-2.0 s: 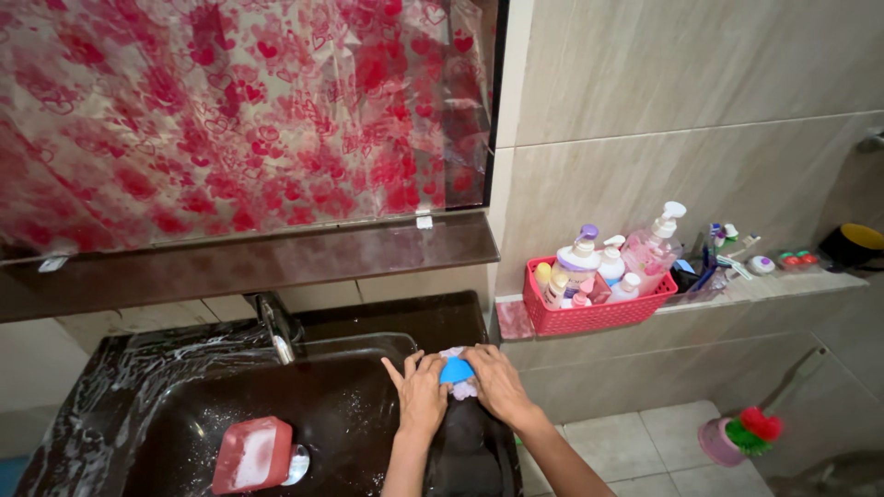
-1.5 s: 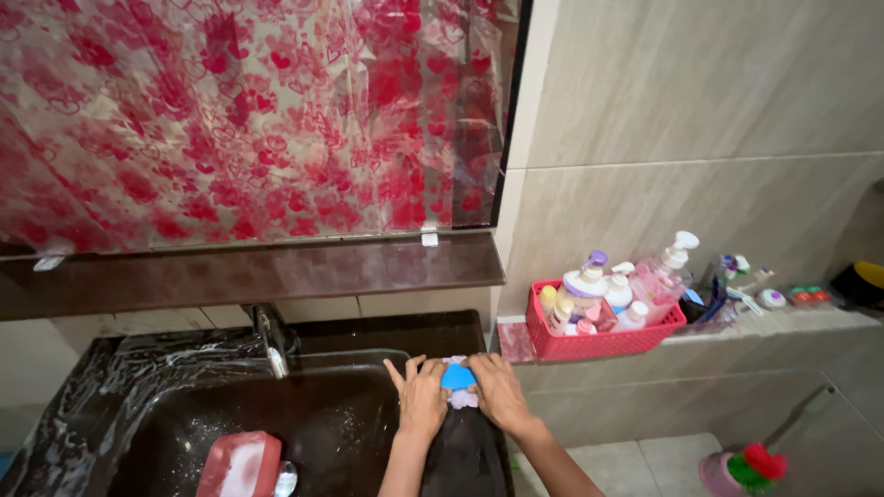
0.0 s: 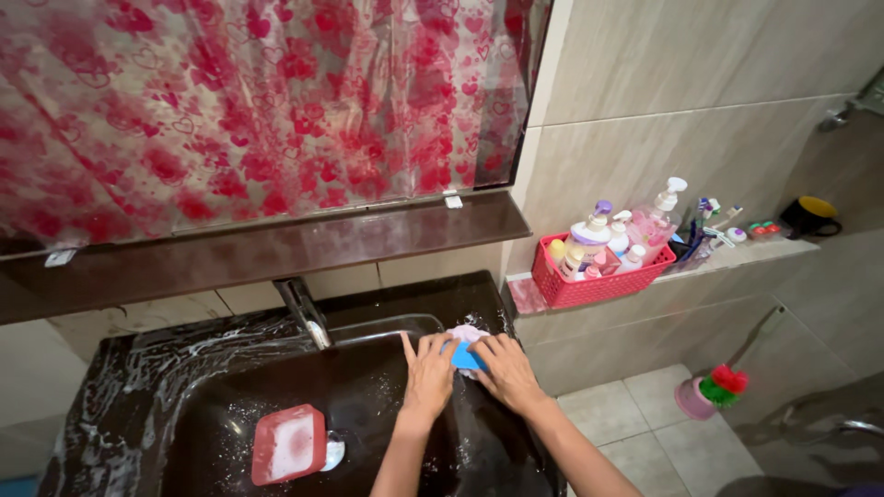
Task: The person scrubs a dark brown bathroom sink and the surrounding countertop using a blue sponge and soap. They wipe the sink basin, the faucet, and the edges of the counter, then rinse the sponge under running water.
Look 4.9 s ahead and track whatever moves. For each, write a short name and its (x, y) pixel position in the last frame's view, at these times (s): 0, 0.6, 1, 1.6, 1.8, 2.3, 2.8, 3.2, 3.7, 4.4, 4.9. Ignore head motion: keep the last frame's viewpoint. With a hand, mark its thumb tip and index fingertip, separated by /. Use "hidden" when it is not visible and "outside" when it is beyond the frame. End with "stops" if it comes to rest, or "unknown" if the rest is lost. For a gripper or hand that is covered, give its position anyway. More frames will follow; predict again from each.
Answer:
blue scrubbing sponge with pink foamy underside: (467, 352) (478, 353) (473, 329) (468, 314) (468, 311) (473, 284) (476, 302) (473, 284) (469, 282) (461, 287) (462, 304)
left hand: (449, 365)/(458, 339) (458, 359)/(463, 342) (453, 353)/(455, 321) (458, 344)/(453, 315) (458, 340)/(455, 309) (462, 318)/(460, 282) (466, 330)/(466, 302) (461, 320)/(458, 282) (459, 320)/(452, 278) (453, 319)/(448, 283) (458, 335)/(451, 301)
right hand: (476, 373)/(471, 350) (490, 362)/(486, 339) (487, 337)/(480, 317) (495, 327)/(481, 311) (491, 318)/(482, 303) (490, 283)/(481, 271) (496, 308)/(487, 287) (486, 289)/(480, 270) (481, 287)/(475, 267) (475, 294)/(473, 280) (484, 311)/(473, 291)

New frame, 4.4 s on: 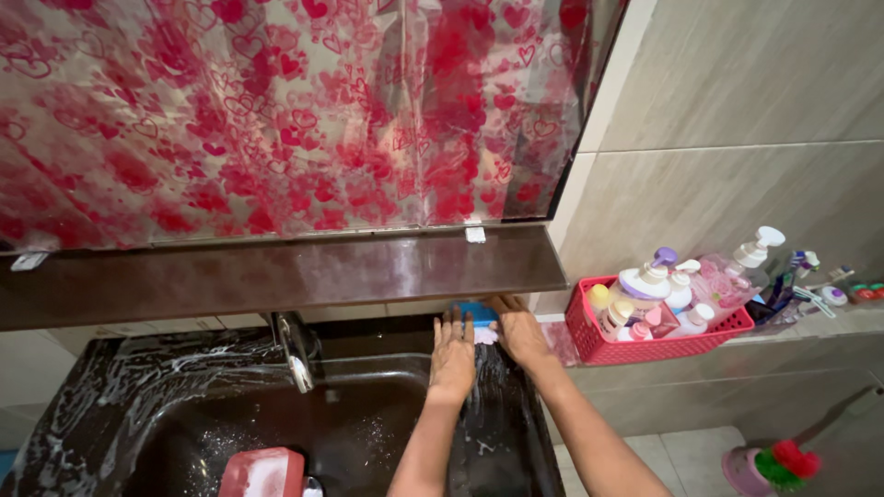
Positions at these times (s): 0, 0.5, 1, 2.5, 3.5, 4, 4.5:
blue scrubbing sponge with pink foamy underside: (478, 318) (476, 341) (464, 314) (421, 332) (403, 331) (391, 322) (376, 335)
left hand: (465, 353)/(463, 312) (467, 375)/(464, 335) (445, 342)/(445, 307) (414, 363)/(406, 328) (397, 361)/(388, 328) (382, 351)/(374, 316) (374, 364)/(361, 332)
right hand: (493, 327)/(492, 311) (500, 353)/(490, 329) (478, 324)/(472, 304) (448, 343)/(434, 320) (436, 343)/(419, 319) (411, 332)/(401, 308) (409, 344)/(390, 322)

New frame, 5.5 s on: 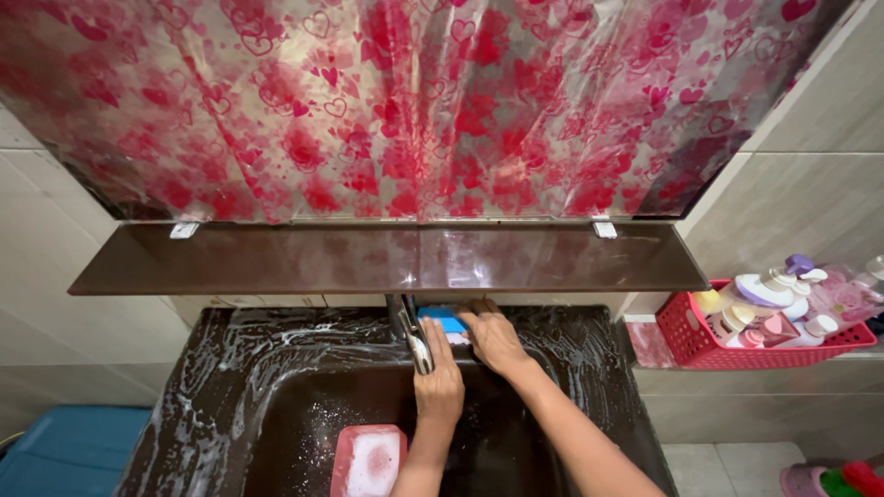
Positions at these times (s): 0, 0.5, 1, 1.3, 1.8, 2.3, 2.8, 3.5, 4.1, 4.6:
blue scrubbing sponge with pink foamy underside: (445, 323) (441, 313) (451, 316) (481, 319) (510, 337) (526, 385) (514, 430) (395, 439) (397, 455) (427, 462)
red plastic soap dish: (370, 463) (370, 463) (370, 463) (370, 463) (370, 463) (370, 463) (370, 463) (377, 456) (398, 452) (424, 450)
left hand: (443, 360)/(431, 324) (456, 350)/(430, 318) (468, 353)/(445, 318) (495, 358)/(479, 320) (497, 382)/(501, 335) (507, 434)/(512, 385) (466, 459)/(468, 405) (343, 449)/(346, 444) (368, 446)/(361, 434) (404, 452)/(393, 435)
right hand: (475, 335)/(460, 312) (474, 332)/(458, 309) (480, 331)/(466, 307) (517, 340)/(504, 310) (532, 363)/(529, 333) (545, 413)/(541, 381) (526, 451)/(532, 419) (411, 458)/(420, 431) (411, 478)/(418, 447) (442, 487)/(449, 450)

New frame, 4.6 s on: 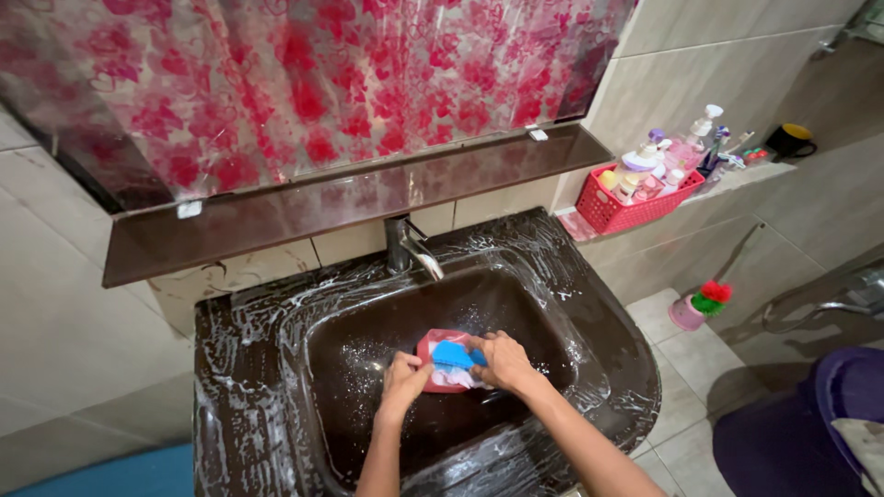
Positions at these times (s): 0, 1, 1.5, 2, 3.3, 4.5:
blue scrubbing sponge with pink foamy underside: (456, 359) (463, 343) (467, 337) (457, 346) (460, 349) (498, 329)
red plastic soap dish: (445, 360) (441, 344) (439, 334) (439, 336) (431, 341) (429, 349)
left hand: (430, 368)/(414, 362) (436, 359)/(414, 345) (432, 353)/(412, 340) (433, 356)/(411, 341) (427, 357)/(405, 344) (411, 357)/(396, 352)
right hand: (474, 371)/(469, 344) (478, 365)/(476, 339) (480, 357)/(484, 335) (471, 364)/(473, 342) (476, 357)/(474, 342) (526, 331)/(510, 327)

